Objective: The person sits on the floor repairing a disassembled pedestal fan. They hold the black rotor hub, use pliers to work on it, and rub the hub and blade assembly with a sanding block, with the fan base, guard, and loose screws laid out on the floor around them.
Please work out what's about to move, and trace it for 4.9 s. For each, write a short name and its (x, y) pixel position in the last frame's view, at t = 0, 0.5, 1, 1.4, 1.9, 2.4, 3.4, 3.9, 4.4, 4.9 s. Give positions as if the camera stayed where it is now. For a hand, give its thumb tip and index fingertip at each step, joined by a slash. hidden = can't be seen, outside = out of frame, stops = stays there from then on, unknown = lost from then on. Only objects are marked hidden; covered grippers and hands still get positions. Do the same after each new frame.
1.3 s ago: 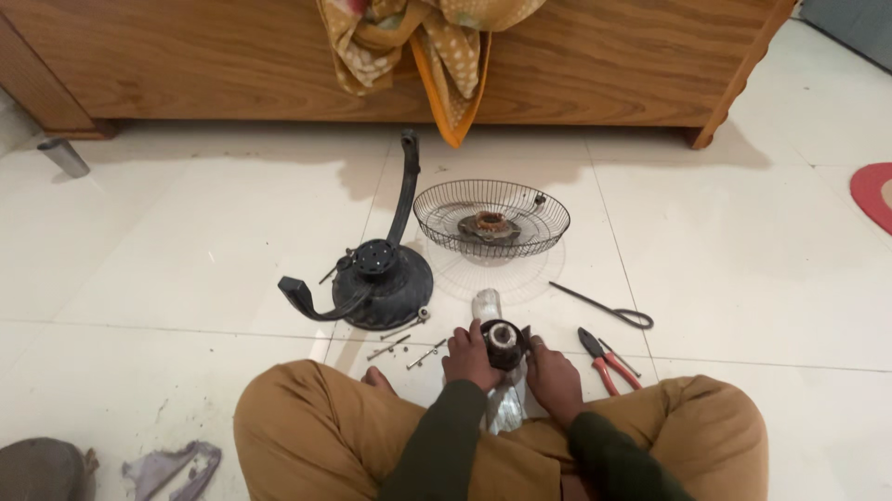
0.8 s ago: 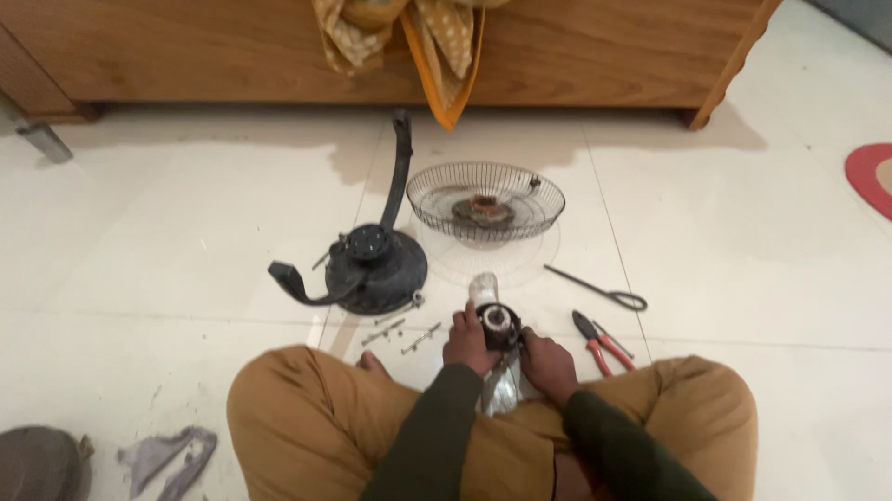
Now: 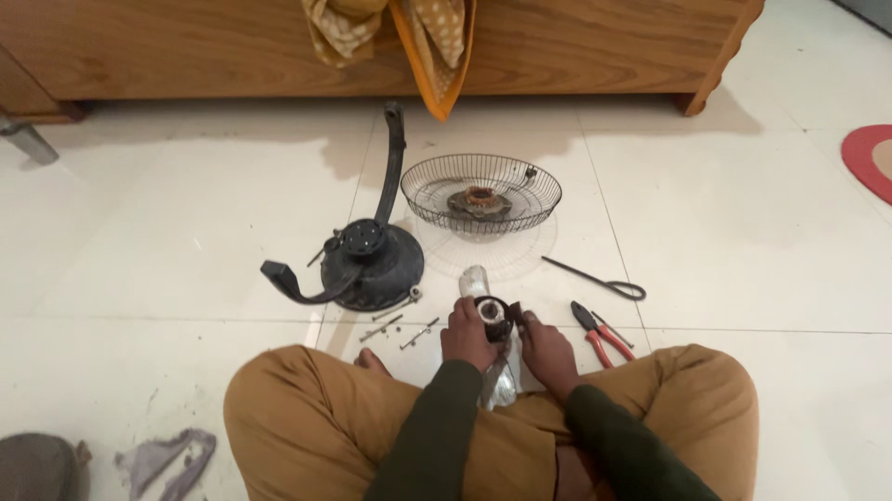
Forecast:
small dark sanding block: (516, 313) (515, 321) (519, 315) (522, 333) (522, 329) (523, 314) stops
left hand: (522, 336)/(475, 267) (518, 340)/(468, 283) (509, 345)/(476, 287) (501, 344)/(476, 287) (501, 340)/(467, 277) (497, 339)/(479, 282) (521, 348)/(465, 279) (509, 341)/(472, 269) (515, 355)/(482, 283) (509, 342)/(478, 281)
right hand: (509, 313)/(512, 300) (507, 325)/(509, 315) (510, 320)/(515, 309) (507, 329)/(511, 318) (510, 332)/(511, 317) (515, 322)/(519, 311) (509, 320)/(517, 303) (513, 319)/(516, 303) (513, 322)/(517, 308) (521, 321)/(522, 301)

